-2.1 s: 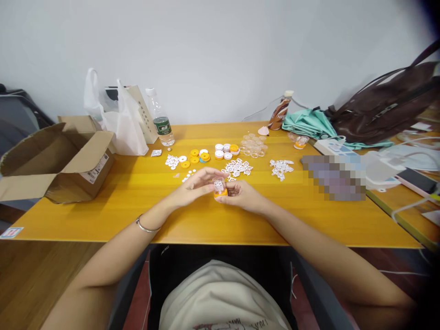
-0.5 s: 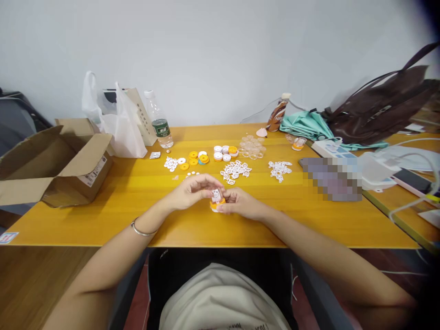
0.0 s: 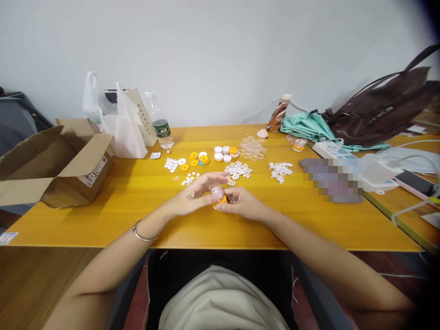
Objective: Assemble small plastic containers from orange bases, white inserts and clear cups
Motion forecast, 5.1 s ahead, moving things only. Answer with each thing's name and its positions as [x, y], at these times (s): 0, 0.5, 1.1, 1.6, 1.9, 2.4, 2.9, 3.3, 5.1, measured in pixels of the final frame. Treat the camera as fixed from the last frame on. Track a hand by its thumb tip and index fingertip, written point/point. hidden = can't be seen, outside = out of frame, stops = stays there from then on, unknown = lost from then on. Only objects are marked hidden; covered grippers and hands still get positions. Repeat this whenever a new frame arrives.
assembled clear-cup container with orange and white base: [219, 196] [220, 195] [221, 194] [221, 195] [220, 195] [221, 194] [221, 193] [221, 193] [217, 187]
left hand: [220, 197]/[225, 183] [217, 195]/[223, 175] [215, 195]/[223, 171] [216, 193]/[227, 182] [217, 191]/[226, 182] [216, 192]/[223, 178] [216, 188]/[224, 180] [214, 191]/[224, 174] [219, 192]/[219, 190]
right hand: [216, 208]/[218, 207] [217, 207]/[217, 204] [218, 207]/[219, 205] [218, 206]/[220, 205] [217, 206]/[218, 204] [218, 204]/[218, 202] [217, 203]/[217, 201] [218, 204]/[216, 201] [215, 196]/[214, 198]

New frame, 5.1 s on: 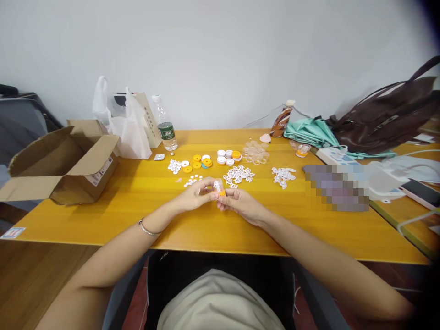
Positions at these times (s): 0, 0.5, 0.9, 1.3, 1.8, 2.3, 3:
assembled clear-cup container with orange and white base: [220, 190] [219, 201] [218, 207] [218, 196] [220, 186] [225, 181] [225, 186]
left hand: [221, 195]/[222, 193] [216, 207]/[225, 202] [213, 213]/[229, 208] [215, 203]/[225, 196] [222, 194]/[221, 181] [224, 195]/[224, 180] [222, 199]/[226, 183]
right hand: [218, 199]/[216, 201] [220, 211]/[217, 211] [223, 216]/[213, 213] [221, 204]/[216, 199] [224, 191]/[217, 187] [228, 180]/[221, 183] [226, 191]/[221, 186]

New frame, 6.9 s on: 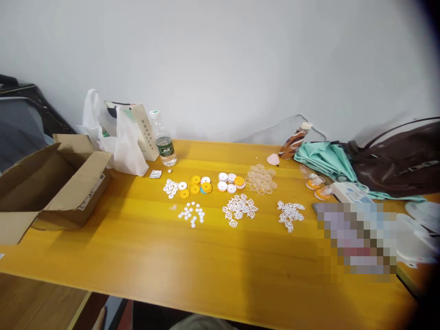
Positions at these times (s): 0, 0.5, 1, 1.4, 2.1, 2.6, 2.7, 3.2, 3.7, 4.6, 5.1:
orange plastic disc: [184, 193] [184, 193] [184, 193] [184, 193] [184, 193] [185, 193] [186, 193] [220, 245] [219, 245] [217, 239] [214, 236]
small white disc with peg: hidden hidden hidden hidden [216, 246] [218, 246] [218, 246] [218, 246] [219, 246] [217, 240] [214, 236]

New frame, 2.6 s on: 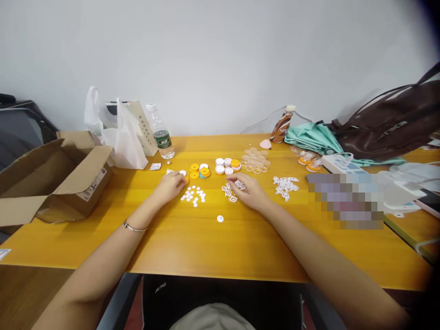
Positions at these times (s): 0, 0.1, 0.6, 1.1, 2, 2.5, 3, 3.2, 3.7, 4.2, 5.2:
orange plastic disc: [186, 180] [187, 179] [223, 218] [221, 218] [219, 214] [216, 213] [218, 211] [218, 211] [218, 211] [217, 206] [217, 205]
small white disc with peg: [220, 218] [220, 218] [221, 218] [221, 218] [219, 215] [216, 212] [217, 211] [217, 211] [218, 210] [217, 206] hidden
left hand: [185, 182]/[184, 184] [186, 182]/[186, 184] [214, 218]/[219, 222] [185, 180]/[186, 181] [178, 191]/[178, 191] [209, 203]/[211, 201] [216, 209]/[218, 206] [217, 207]/[214, 204] [213, 215]/[216, 209] [212, 208]/[214, 206] [211, 209]/[216, 206]
right hand: [232, 183]/[227, 181] [231, 184]/[227, 181] [228, 188]/[223, 186] [223, 233]/[221, 215] [221, 221]/[220, 212] [215, 220]/[216, 208] [214, 218]/[217, 210] [215, 217]/[217, 209] [218, 217]/[218, 209] [218, 212]/[217, 201] [218, 210]/[218, 208]

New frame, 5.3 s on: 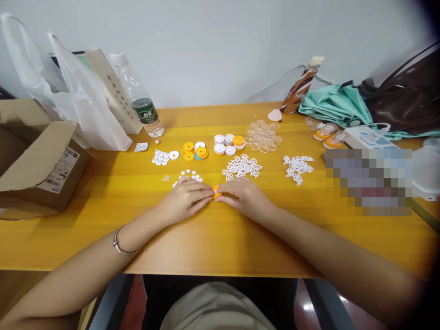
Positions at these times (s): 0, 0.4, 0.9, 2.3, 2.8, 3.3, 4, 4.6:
left hand: [210, 199]/[216, 195] [211, 204]/[215, 197] [197, 184]/[202, 180] [204, 190]/[205, 190] [210, 197]/[212, 199] [210, 208]/[211, 206] [205, 189]/[206, 188] [216, 190]/[215, 195]

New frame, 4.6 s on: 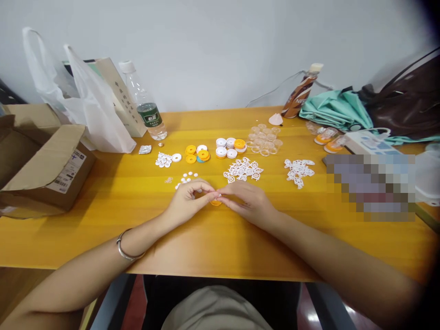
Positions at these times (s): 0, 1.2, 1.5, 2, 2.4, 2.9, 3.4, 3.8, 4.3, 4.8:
tiny white round insert: [218, 193] [220, 200] [220, 200] [219, 202] [219, 202] [219, 202] [219, 198] [216, 197] stops
left hand: [218, 192]/[217, 197] [215, 205]/[219, 194] [216, 205]/[219, 194] [215, 205]/[219, 194] [215, 204]/[218, 195] [215, 204]/[221, 196] [213, 199]/[222, 187] [214, 190]/[215, 188] stops
right hand: [221, 199]/[217, 198] [220, 204]/[219, 201] [221, 204]/[220, 201] [223, 204]/[221, 203] [223, 205]/[224, 208] [223, 207]/[223, 202] [221, 200]/[222, 186] [218, 201]/[218, 186] [217, 204]/[215, 191] [217, 203]/[215, 191]

